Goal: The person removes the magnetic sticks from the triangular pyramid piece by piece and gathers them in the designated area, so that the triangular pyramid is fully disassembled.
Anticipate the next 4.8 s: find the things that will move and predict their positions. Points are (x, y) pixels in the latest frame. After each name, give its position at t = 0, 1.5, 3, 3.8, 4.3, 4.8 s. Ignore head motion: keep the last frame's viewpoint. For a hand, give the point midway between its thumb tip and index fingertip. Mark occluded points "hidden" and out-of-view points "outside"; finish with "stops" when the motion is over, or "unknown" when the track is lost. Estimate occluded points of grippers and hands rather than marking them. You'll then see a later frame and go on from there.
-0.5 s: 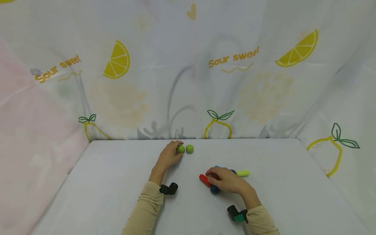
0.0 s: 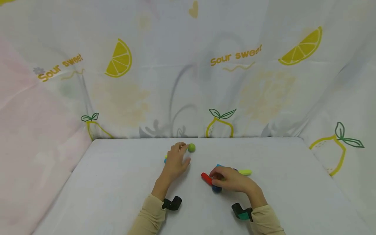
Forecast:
red magnetic stick: (206, 178) (200, 179) (185, 172) (168, 167) stops
dark blue magnetic ball: (216, 188) (211, 178) stops
light blue magnetic stick: (219, 166) (224, 166) (226, 167) (228, 165) hidden hidden
yellow-green magnetic stick: (245, 172) (247, 179) (247, 182) hidden hidden hidden
left hand: (187, 154) (200, 181) (184, 175) (167, 169) stops
right hand: (208, 181) (204, 181) (204, 180) (217, 167) (217, 173) (215, 179)

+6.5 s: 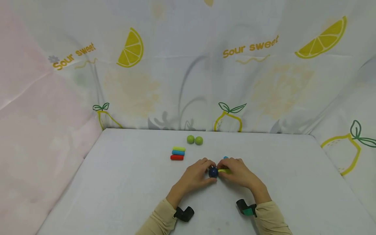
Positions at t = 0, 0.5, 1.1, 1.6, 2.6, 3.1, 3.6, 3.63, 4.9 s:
dark blue magnetic ball: (213, 172) (212, 172) (211, 172) (212, 163) (211, 141) (210, 140) (208, 144) stops
light blue magnetic stick: (226, 158) (225, 158) (225, 158) (224, 159) (218, 160) (216, 161) (217, 163) (217, 163) (214, 169)
yellow-green magnetic stick: hidden hidden hidden hidden (248, 171) (246, 170) hidden hidden (220, 158)
yellow-green magnetic stick: (224, 171) (224, 171) (223, 172) (223, 173) (219, 178) (218, 179) (221, 178) (221, 178) (229, 177)
left hand: (213, 175) (213, 174) (211, 173) (211, 163) (210, 141) (209, 141) (211, 141) (212, 143) (218, 170)
right hand: (216, 173) (215, 173) (216, 174) (214, 172) (211, 174) (210, 174) (214, 168) (216, 168) (229, 183)

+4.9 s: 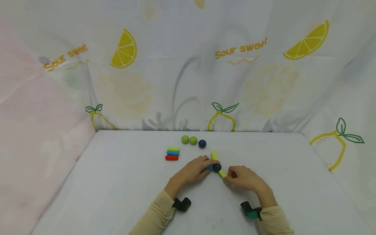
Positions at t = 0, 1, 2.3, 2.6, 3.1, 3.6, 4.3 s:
light blue magnetic stick: (209, 168) (209, 175) (195, 172) (190, 170) (178, 165) (175, 164) (171, 162)
yellow-green magnetic stick: (214, 157) (210, 159) (210, 164) stops
left hand: (212, 168) (213, 172) (197, 173) (191, 171) (180, 167) (177, 166) (172, 164)
right hand: (223, 181) (213, 171) stops

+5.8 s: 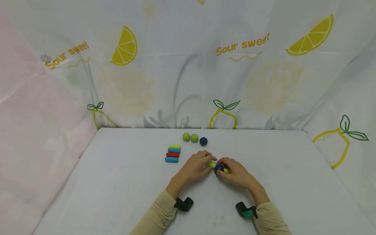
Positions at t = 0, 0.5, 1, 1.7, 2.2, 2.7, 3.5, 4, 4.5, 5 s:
yellow-green magnetic stick: (211, 164) (211, 166) (209, 168) (209, 168) (209, 169) (208, 169) (204, 170) (195, 167) (177, 160) (170, 162)
left hand: (211, 165) (212, 168) (211, 170) (210, 171) (210, 171) (210, 171) (206, 172) (196, 169) (178, 163) (171, 165)
right hand: (214, 169) (213, 170) (213, 170) (212, 170) (213, 170) (213, 170) (213, 171) (213, 170) (213, 171) (220, 175)

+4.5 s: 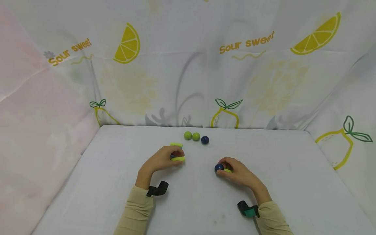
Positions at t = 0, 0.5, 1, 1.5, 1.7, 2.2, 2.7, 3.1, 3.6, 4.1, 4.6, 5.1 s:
yellow-green magnetic stick: (179, 159) (172, 160) stops
dark blue magnetic ball: (219, 168) (221, 170) (221, 170) (221, 169) (221, 169) (221, 169) (219, 169) (218, 170) (219, 171) (217, 163) (217, 144) (215, 139)
left hand: (179, 161) (173, 163) (173, 164) (172, 164) (172, 163) (182, 162) (220, 172) (219, 172) (219, 173) (217, 165) (217, 146) (215, 140)
right hand: (215, 170) (221, 174) stops

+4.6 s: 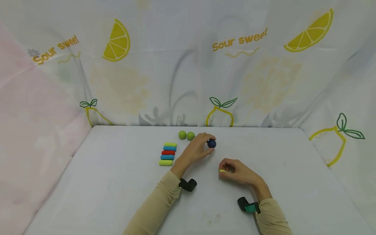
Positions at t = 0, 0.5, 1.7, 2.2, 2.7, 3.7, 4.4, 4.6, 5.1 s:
yellow-green magnetic stick: (224, 171) (221, 171) (222, 171) (224, 172) (224, 173) (214, 168) (210, 168) stops
left hand: (212, 145) (210, 140) (209, 135) (208, 156) (204, 167) (207, 169) (205, 169) (204, 169) (203, 167)

